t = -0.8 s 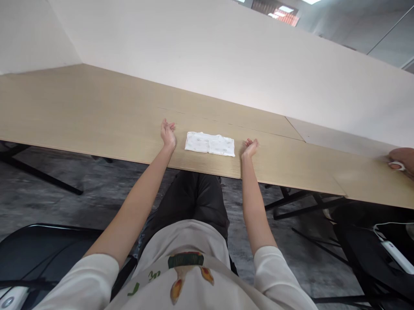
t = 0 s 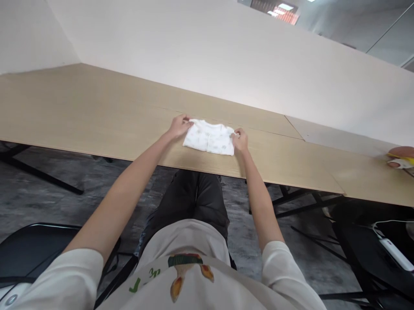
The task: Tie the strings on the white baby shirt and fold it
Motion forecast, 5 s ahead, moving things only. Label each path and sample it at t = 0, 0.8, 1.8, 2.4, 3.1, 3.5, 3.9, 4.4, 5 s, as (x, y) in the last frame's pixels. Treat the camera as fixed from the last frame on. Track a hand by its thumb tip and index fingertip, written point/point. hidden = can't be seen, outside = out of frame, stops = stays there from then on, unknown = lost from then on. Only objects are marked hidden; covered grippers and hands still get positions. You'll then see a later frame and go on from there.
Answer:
white patterned baby shirt: (210, 138) (209, 145) (211, 154) (205, 148) stops
left hand: (193, 123)/(192, 120) (190, 123)/(187, 120) (166, 132)/(161, 134) (148, 123)/(146, 121) (196, 137)/(191, 126) (207, 136)/(206, 136) (206, 136)/(207, 136) stops
right hand: (233, 133)/(233, 133) (237, 126)/(237, 122) (245, 148)/(254, 149) (256, 145)/(254, 142) (225, 141)/(228, 139) (212, 136)/(208, 135) (211, 136)/(209, 135) (212, 136)/(209, 136) (213, 135)/(212, 132)

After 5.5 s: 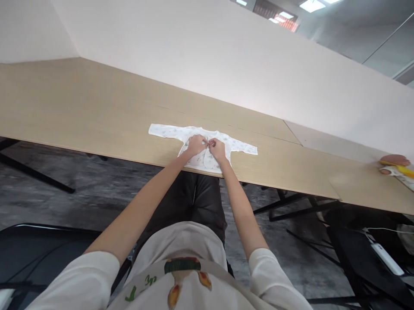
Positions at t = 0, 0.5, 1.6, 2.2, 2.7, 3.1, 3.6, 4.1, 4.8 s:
left hand: (208, 144)/(208, 144) (207, 143)/(209, 143) (208, 149)/(204, 153) (204, 152)/(204, 153) (206, 152)/(207, 153) (208, 152)/(208, 154) (203, 149)/(203, 151) (207, 147)/(204, 149) (206, 136)/(208, 137)
right hand: (213, 145)/(208, 142) (212, 145)/(211, 140) (213, 143)/(211, 140) (210, 153)/(206, 149) (211, 154)/(210, 149) (209, 149)/(210, 147) (212, 143)/(214, 142) (213, 138)/(210, 138) (213, 138)/(209, 136)

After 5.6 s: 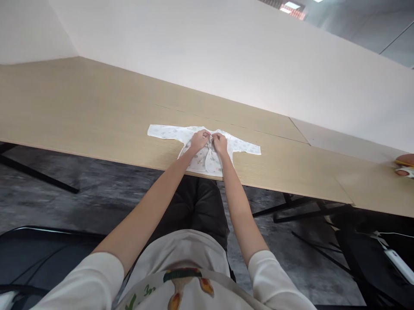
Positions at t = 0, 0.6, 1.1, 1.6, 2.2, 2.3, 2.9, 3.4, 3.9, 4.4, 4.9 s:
left hand: (208, 136)/(210, 135) (210, 136)/(211, 136) (208, 136)/(210, 137) (204, 141)/(206, 145) (208, 146)/(210, 145) (208, 146)/(210, 144) (208, 145)/(210, 144) (208, 144)/(209, 143) (208, 145)/(209, 141) (205, 146)/(208, 144) (204, 146)/(206, 146)
right hand: (214, 136)/(211, 136) (211, 137)/(211, 138) (213, 138)/(211, 139) (214, 141)/(208, 139) (211, 147)/(211, 143) (210, 146)/(211, 144) (213, 145)/(210, 146) (212, 145)/(208, 145) (211, 146)/(209, 146) (213, 145)/(209, 146) (213, 147)/(209, 151)

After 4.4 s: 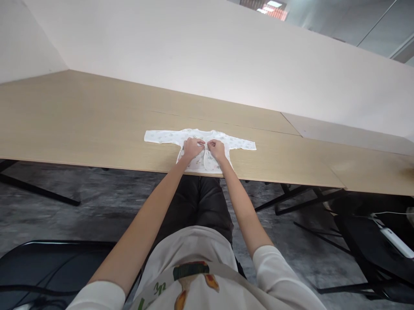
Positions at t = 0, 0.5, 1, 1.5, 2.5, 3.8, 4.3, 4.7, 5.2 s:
white patterned baby shirt: (203, 152) (203, 151) (204, 151) (204, 151) (204, 151) (205, 150) (202, 136) (204, 148) (204, 149)
left hand: (202, 146)/(205, 144) (201, 146)/(203, 146) (205, 154)/(208, 154) (204, 155)/(207, 154) (205, 152)/(208, 151) (176, 128)/(173, 127) (163, 125)/(161, 126) (151, 151)/(159, 146) (139, 139)/(144, 139)
right hand: (209, 144)/(206, 145) (210, 146)/(206, 150) (210, 154)/(207, 149) (212, 154)/(210, 148) (209, 155)/(207, 150) (237, 135)/(238, 135) (239, 139)/(244, 140) (254, 159)/(251, 158) (263, 155)/(264, 155)

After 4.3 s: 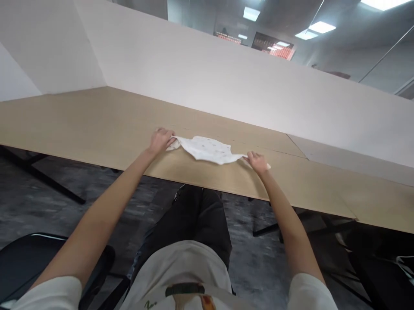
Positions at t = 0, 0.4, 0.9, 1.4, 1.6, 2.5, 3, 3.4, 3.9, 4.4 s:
white patterned baby shirt: (210, 150) (210, 162) (210, 162) (209, 161) (208, 160) (208, 160) (211, 160) (210, 161) (211, 160) (211, 164)
left hand: (176, 137)/(174, 138) (162, 159)/(169, 155) (153, 148)/(156, 148) (158, 154)/(159, 146) (158, 154)/(157, 146) (180, 140)/(178, 134) (207, 166)/(210, 162) (183, 167)/(189, 166) (188, 170)/(192, 169) (190, 152)/(195, 153)
right hand: (243, 156)/(249, 157) (258, 177)/(255, 176) (267, 174)/(268, 174) (242, 153)/(243, 148) (218, 153)/(217, 148) (163, 234)/(161, 230) (181, 224)/(176, 223) (236, 183)/(230, 179) (231, 179)/(227, 177) (240, 165)/(237, 164)

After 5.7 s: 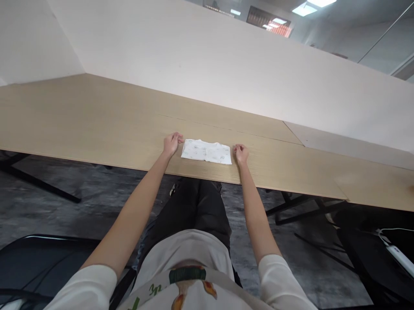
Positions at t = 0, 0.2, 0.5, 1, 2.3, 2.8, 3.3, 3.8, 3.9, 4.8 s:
white patterned baby shirt: (206, 152) (206, 152) (206, 152) (206, 152) (216, 126) (214, 140) (209, 155) stops
left hand: (177, 130)/(183, 137) (178, 130)/(183, 138) (179, 131)/(183, 138) (179, 133)/(183, 139) (194, 112)/(190, 110) (191, 108)/(186, 105) (187, 137)/(181, 135) (165, 136)/(162, 136) (167, 133)/(166, 132) (207, 144)/(209, 145)
right hand: (237, 146)/(235, 149) (236, 146)/(234, 150) (236, 147)/(234, 150) (236, 148)/(233, 149) (247, 115)/(250, 121) (247, 114)/(253, 120) (238, 147)/(245, 150) (257, 148)/(256, 146) (256, 146)/(254, 142) (213, 144)/(210, 145)

